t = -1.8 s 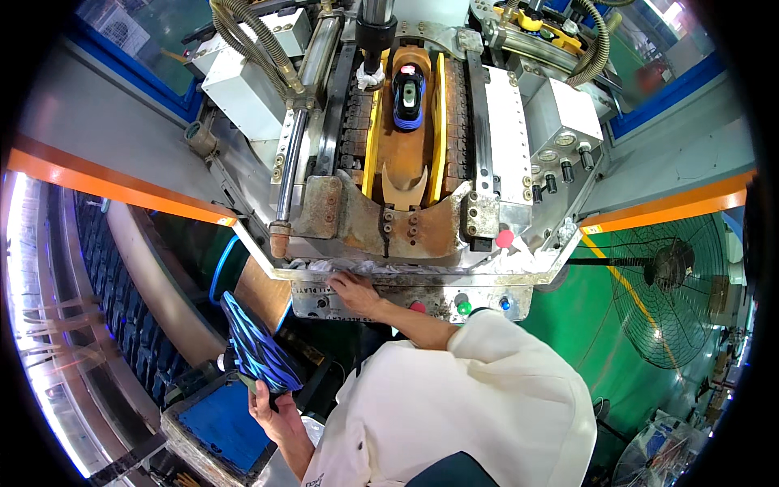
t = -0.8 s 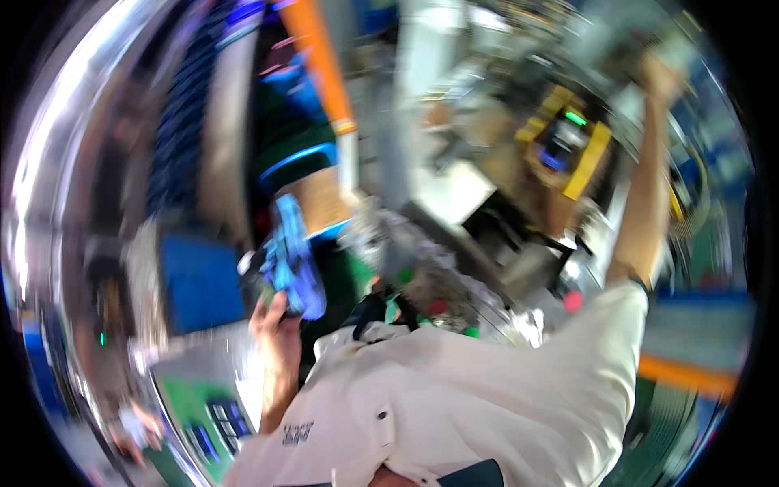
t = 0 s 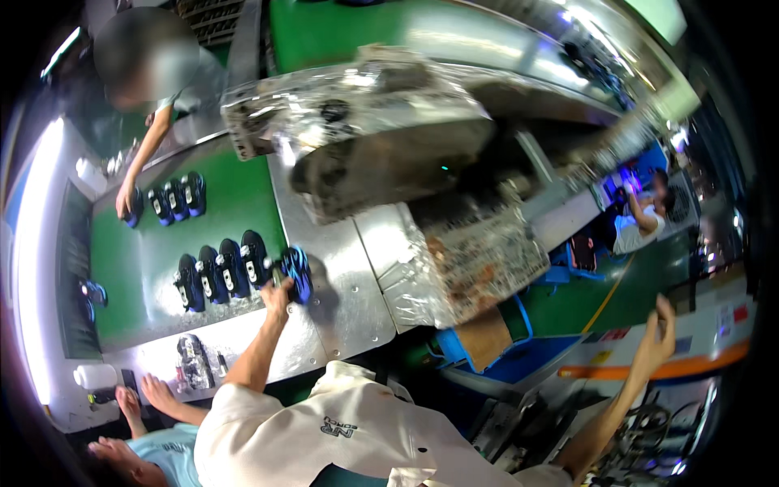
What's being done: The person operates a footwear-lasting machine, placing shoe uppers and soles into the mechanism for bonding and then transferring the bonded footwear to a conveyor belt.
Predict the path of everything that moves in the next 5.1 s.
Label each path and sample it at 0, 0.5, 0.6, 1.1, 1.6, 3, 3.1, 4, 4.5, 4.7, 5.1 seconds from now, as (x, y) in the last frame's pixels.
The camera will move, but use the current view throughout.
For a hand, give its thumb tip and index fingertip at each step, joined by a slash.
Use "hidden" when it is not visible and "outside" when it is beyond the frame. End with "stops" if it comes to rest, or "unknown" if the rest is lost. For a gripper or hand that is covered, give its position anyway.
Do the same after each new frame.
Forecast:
black and blue sneaker: (293, 273) (245, 170) (245, 165) hidden hidden hidden hidden (239, 176) stops
black and blue sneaker: hidden outside outside outside (595, 345) outside outside (563, 485) hidden hidden hidden
black and blue sneaker: hidden hidden hidden hidden outside (575, 482) (574, 478) (425, 394) (267, 270) (269, 254) (262, 258)
left hand: (290, 280)/(285, 280) (258, 184)/(243, 181) (263, 184)/(246, 179) (343, 302)/(346, 302) (582, 352)/(585, 329) (548, 464)/(545, 458) (547, 458)/(544, 450) (400, 392)/(394, 388) (274, 279)/(257, 275) (282, 276)/(263, 268) (279, 283)/(259, 276)
right hand: (657, 319)/(662, 308) outside outside (446, 10)/outside (610, 365)/(639, 326) outside outside (512, 431)/(519, 425) (580, 164)/(581, 149) outside outside

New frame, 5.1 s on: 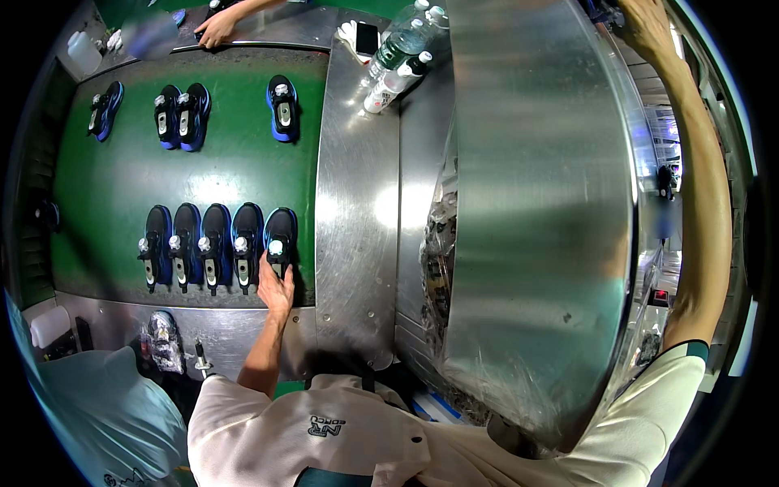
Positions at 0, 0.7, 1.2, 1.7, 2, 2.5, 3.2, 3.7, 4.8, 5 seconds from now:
black and blue sneaker: (280, 240) (286, 278) stops
black and blue sneaker: (605, 12) (677, 364) outside outside outside outside outside outside hidden hidden
black and blue sneaker: hidden hidden hidden outside outside outside (462, 484) (383, 416) hidden hidden
left hand: (287, 268)/(265, 251) (377, 353)/(377, 332) outside/(487, 485) outside outside outside (437, 466)/(432, 457) (351, 390)/(349, 382) outside unknown
right hand: (623, 21)/outside (668, 386)/(679, 378) outside outside outside outside outside (452, 460)/(458, 459) (543, 365)/(536, 364) (540, 364)/(542, 357)

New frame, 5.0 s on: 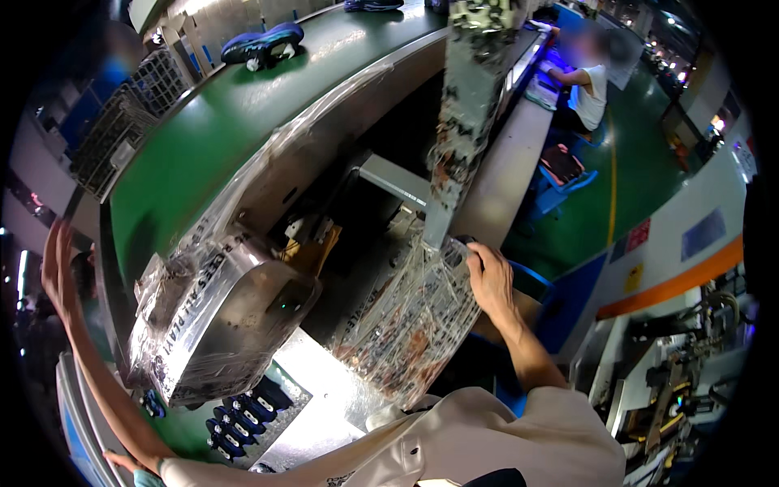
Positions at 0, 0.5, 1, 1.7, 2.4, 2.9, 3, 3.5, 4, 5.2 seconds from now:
black and blue sneaker: (262, 45) (239, 82) (218, 124) (379, 269) (447, 355) (627, 466) (633, 482) hidden (658, 442) (639, 456)
black and blue sneaker: hidden hidden hidden hidden (646, 433) (646, 433) (646, 433) (648, 424) (633, 436) (314, 383)
left hand: (58, 240)/(58, 221) (250, 57)/(236, 45) (225, 95)/(204, 84) (284, 274)/(249, 209) (400, 308)/(397, 287) (593, 433)/(601, 418) (608, 448)/(610, 438) (637, 431)/(645, 408) (619, 435)/(616, 424) (313, 382)/(309, 381)
right hand: (473, 257)/(474, 247) (473, 274)/(471, 260) (472, 263)/(469, 256) (473, 313)/(512, 233) (451, 361)/(464, 326) (596, 454)/(621, 442) (604, 467)/(621, 461) outside (649, 431)/(645, 441) (594, 350)/(599, 341)

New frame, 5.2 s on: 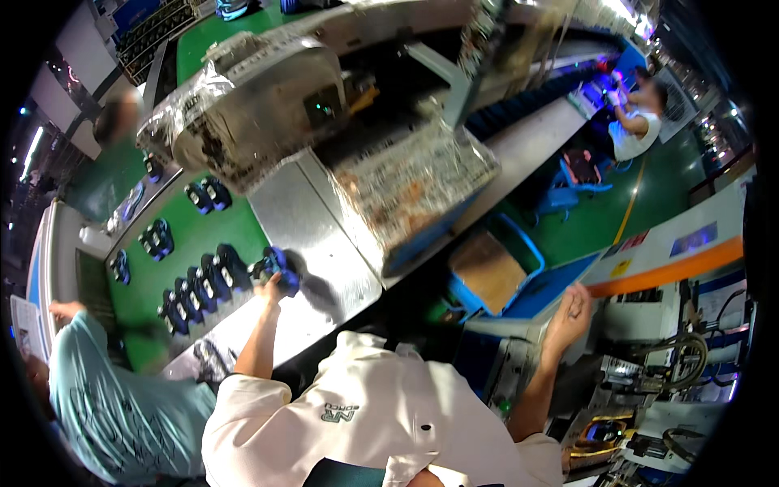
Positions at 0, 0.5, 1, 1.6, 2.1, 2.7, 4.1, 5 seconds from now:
black and blue sneaker: hidden hidden hidden hidden hidden (626, 479) (462, 354) (221, 210)
black and blue sneaker: (279, 270) hidden hidden hidden hidden hidden (239, 259) (239, 259)
black and blue sneaker: (298, 5) (298, 5) outside (538, 216) (544, 419) outside (602, 431) hidden
left hand: (278, 271)/(274, 270) (267, 272)/(250, 274) (260, 268)/(241, 262) (499, 274)/(513, 235) (523, 424)/(543, 405) (584, 443)/(596, 421) (426, 348)/(424, 344) (296, 255)/(282, 252)
right hand: (569, 292)/(576, 285) outside outside (518, 233)/(600, 189) (528, 429)/(547, 434) outside (513, 379)/(518, 373) outside

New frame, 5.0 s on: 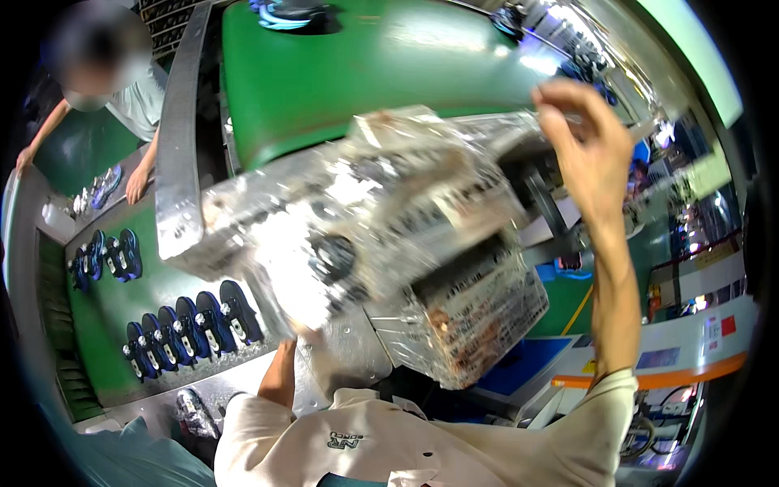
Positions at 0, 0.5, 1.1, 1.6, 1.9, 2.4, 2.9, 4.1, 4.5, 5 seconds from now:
black and blue sneaker: (243, 284) (183, 221) stops
black and blue sneaker: hidden hidden hidden hidden outside outside outside (556, 461) (548, 466) (494, 465)
black and blue sneaker: (290, 13) (304, 15) (626, 267) (574, 432) outside outside outside outside stops
left hand: (296, 308)/(278, 299) (277, 322)/(259, 315) (435, 356)/(440, 350) (556, 429)/(563, 419) outside/(543, 482) outside/(549, 475) (540, 472)/(545, 463) (536, 442)/(531, 435) (527, 451)/(521, 441) (457, 458)/(452, 446)
right hand: (545, 112)/(544, 94) outside (594, 285)/(618, 240) (563, 460)/(578, 449) outside outside outside outside outside outside

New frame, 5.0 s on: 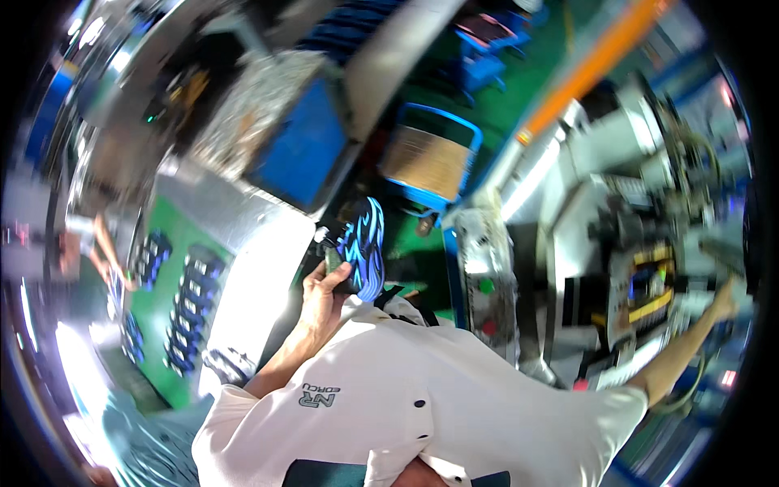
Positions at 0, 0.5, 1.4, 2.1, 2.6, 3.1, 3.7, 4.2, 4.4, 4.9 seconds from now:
black and blue sneaker: (360, 248) (217, 239) (203, 263) stops
black and blue sneaker: hidden hidden hidden (626, 289) (626, 289) (615, 285) (473, 189) (334, 259) (258, 247) hidden
black and blue sneaker: hidden (94, 85) (140, 20) (475, 211) (581, 387) (625, 370) (630, 278) (629, 284) (629, 284) hidden
left hand: (347, 265)/(350, 255) (213, 242)/(216, 241) (255, 233)/(259, 225) (441, 201)/(469, 201) (607, 299)/(603, 277) (613, 280)/(610, 279) (430, 196)/(430, 190) (315, 271)/(326, 269) (249, 256)/(260, 254) (173, 220)/(176, 223)
right hand: (709, 294)/(713, 295) (562, 49)/(565, 43) (144, 29)/(154, 1) (525, 281)/(551, 242) (567, 397)/(578, 401) (620, 376)/(621, 387) (619, 278)/(632, 287) (501, 248)/(503, 240) (489, 168)/(489, 157) (104, 68)/(83, 73)

